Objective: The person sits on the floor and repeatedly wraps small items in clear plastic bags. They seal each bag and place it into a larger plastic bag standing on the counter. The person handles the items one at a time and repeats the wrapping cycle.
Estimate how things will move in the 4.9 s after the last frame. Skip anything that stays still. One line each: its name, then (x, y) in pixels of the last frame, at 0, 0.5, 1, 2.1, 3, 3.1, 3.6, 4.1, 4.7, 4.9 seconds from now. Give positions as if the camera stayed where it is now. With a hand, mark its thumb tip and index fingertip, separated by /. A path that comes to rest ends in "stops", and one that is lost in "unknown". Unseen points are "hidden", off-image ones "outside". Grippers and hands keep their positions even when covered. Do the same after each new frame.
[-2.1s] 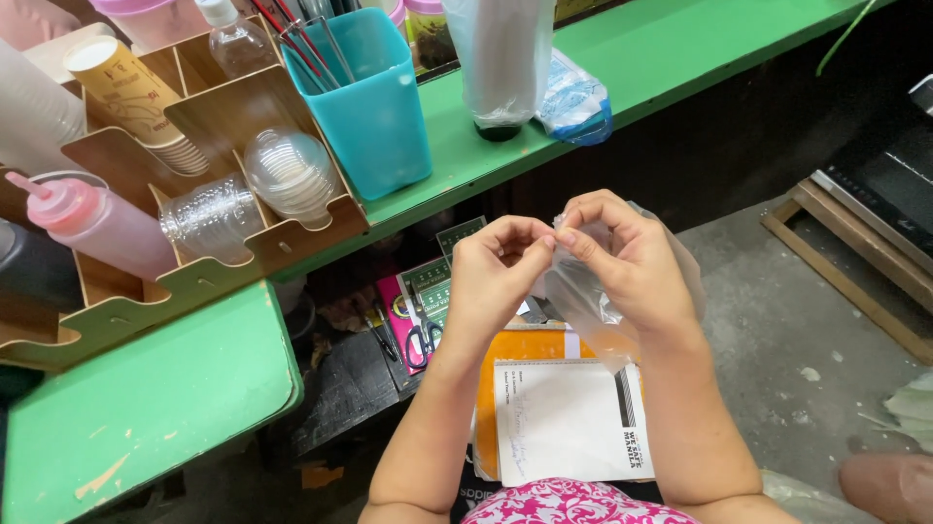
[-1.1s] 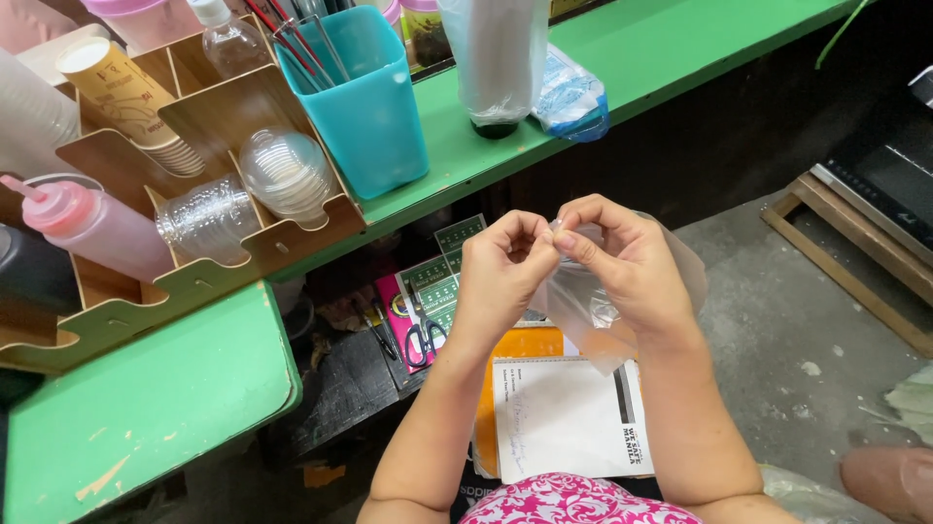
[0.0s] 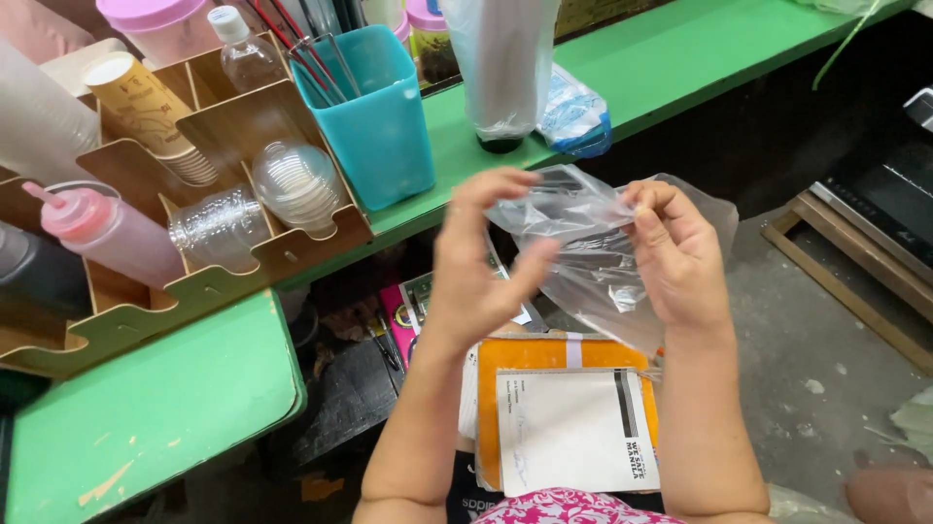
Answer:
clear plastic bag: (601, 259) (615, 310) (646, 323) outside (494, 28) (495, 26) (506, 10) outside outside (509, 7)
left hand: (545, 239)/(520, 188) (601, 273)/(611, 276) (564, 306)/(576, 317) outside (462, 104)/(467, 103) (463, 107)/(470, 111) (456, 38)/(432, 35) (534, 83)/(461, 33) (529, 128)/(467, 95) (512, 142)/(465, 120)
right hand: (641, 210)/(642, 215) (593, 314)/(582, 223) (708, 295)/(704, 316) outside (530, 84)/(529, 78) (532, 86)/(531, 80) outside outside (535, 72)/(558, 43) (623, 58)/(619, 58)

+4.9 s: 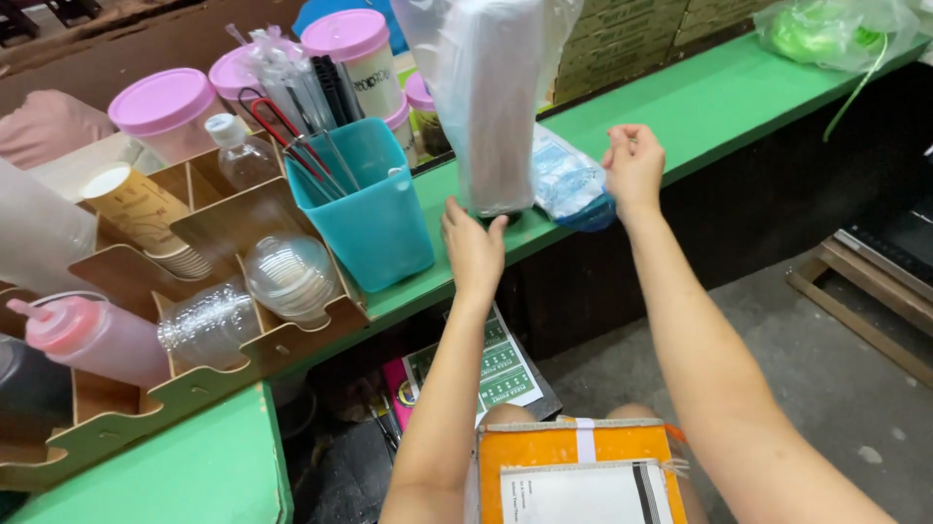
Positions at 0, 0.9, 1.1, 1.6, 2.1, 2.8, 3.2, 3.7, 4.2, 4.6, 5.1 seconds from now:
blue and white packet of plastic bags: (570, 182) (589, 154) (588, 153) (582, 154) (576, 154) (572, 153) (574, 153) (568, 155) (567, 153) stops
left hand: (503, 220)/(455, 199) (571, 200)/(566, 195) (574, 201)/(564, 194) (558, 190)/(555, 190) (568, 199)/(560, 191) (559, 188)/(560, 184) (565, 194)/(559, 193) (573, 196)/(562, 187) (569, 181)/(563, 182) (566, 169)/(564, 178) (583, 173)/(577, 177)
right hand: (612, 132)/(608, 132) (591, 174)/(579, 171) (591, 175)/(579, 171) (590, 173)/(579, 171) (589, 172)/(578, 169) (589, 171)/(577, 169) (588, 192)/(583, 160) (583, 182)/(583, 178) (584, 191)/(584, 180) (587, 178)/(584, 175) (576, 183)/(576, 172)

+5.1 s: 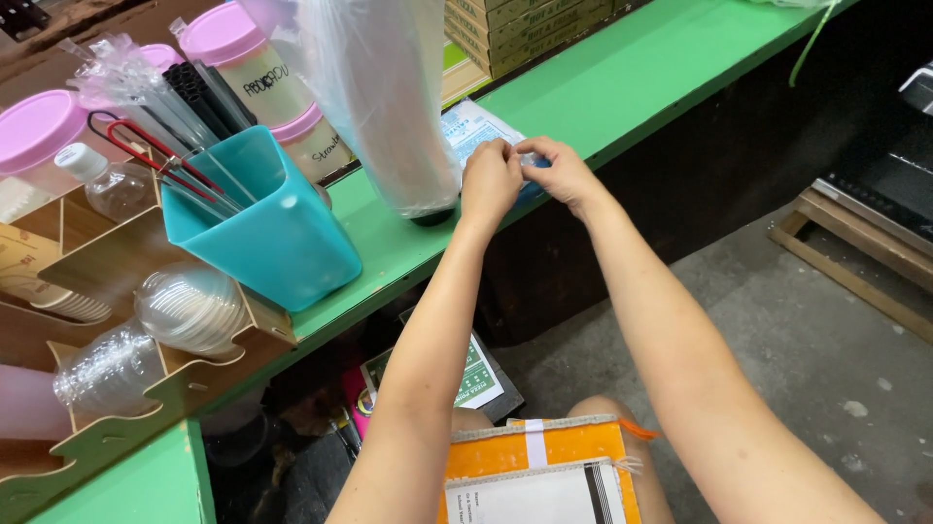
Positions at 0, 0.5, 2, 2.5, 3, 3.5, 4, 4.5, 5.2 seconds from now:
clear plastic bag: hidden (484, 143) (514, 416) (540, 476) (536, 474) (467, 424) (452, 442) (462, 464) (465, 478)
blue and white packet of plastic bags: (483, 138) (510, 174) (487, 196) stops
left hand: (515, 156)/(510, 161) (471, 138)/(479, 148) (409, 401)/(426, 404) (531, 424)/(506, 361) (511, 419)/(473, 438) (441, 407)/(388, 442) (435, 382)/(387, 416) (434, 424)/(420, 384) (407, 404)/(416, 401)
right hand: (511, 168)/(510, 155) (510, 174)/(513, 165) (599, 332)/(578, 347) (586, 364)/(572, 366) (499, 354)/(497, 362) (420, 346)/(438, 304) (386, 436)/(391, 408) (414, 391)/(418, 393) (416, 416)/(419, 415)

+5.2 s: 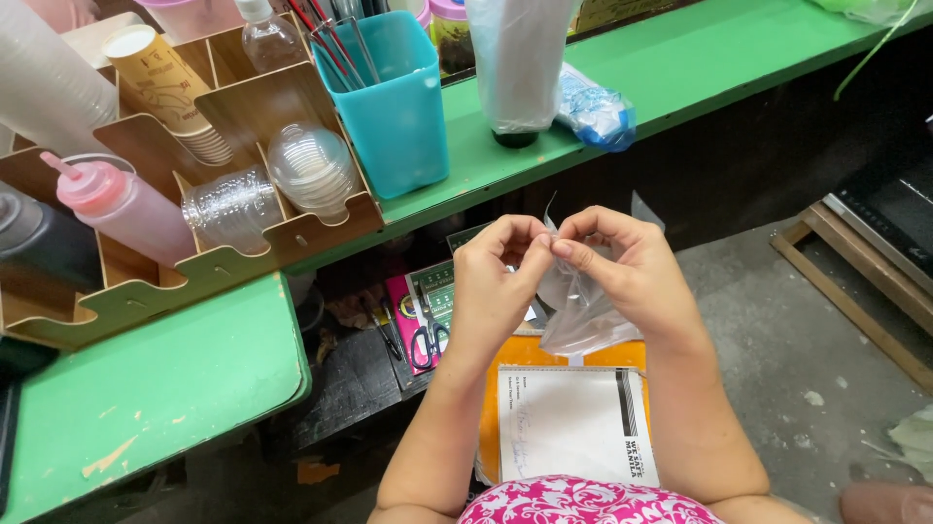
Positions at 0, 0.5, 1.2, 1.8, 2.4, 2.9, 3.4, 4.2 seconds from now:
clear plastic bag: (586, 298) (586, 306) (581, 311) (583, 314) (586, 321) (585, 321) (574, 303) (597, 283)
left hand: (546, 238)/(554, 236) (553, 243)/(562, 238) (556, 246)/(558, 250) (560, 249)/(563, 250) (560, 251)/(566, 250) (569, 253)/(576, 248) (531, 232)/(539, 234) (603, 298)/(603, 238)
right hand: (553, 246)/(554, 248) (563, 241)/(562, 240) (561, 246)/(560, 241) (572, 245)/(570, 245) (574, 252)/(576, 251) (583, 250)/(578, 258) (619, 255)/(614, 261) (632, 244)/(630, 252)

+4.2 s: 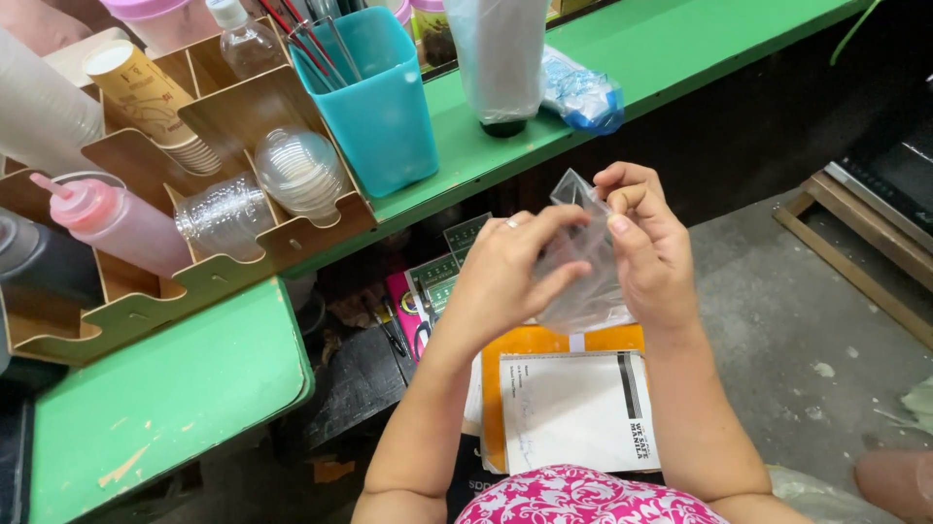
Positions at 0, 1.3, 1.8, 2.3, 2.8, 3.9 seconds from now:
clear plastic bag: (583, 262) (595, 272) (659, 219) (645, 193) outside outside
left hand: (590, 276)/(586, 217) (549, 218)/(566, 252) (564, 208)/(604, 212) (506, 125)/(508, 169) outside (470, 74)/(472, 66)
right hand: (616, 220)/(615, 230) (649, 228)/(640, 250) (737, 134)/(704, 208) (726, 10)/(690, 55) outside (542, 44)/(549, 39)

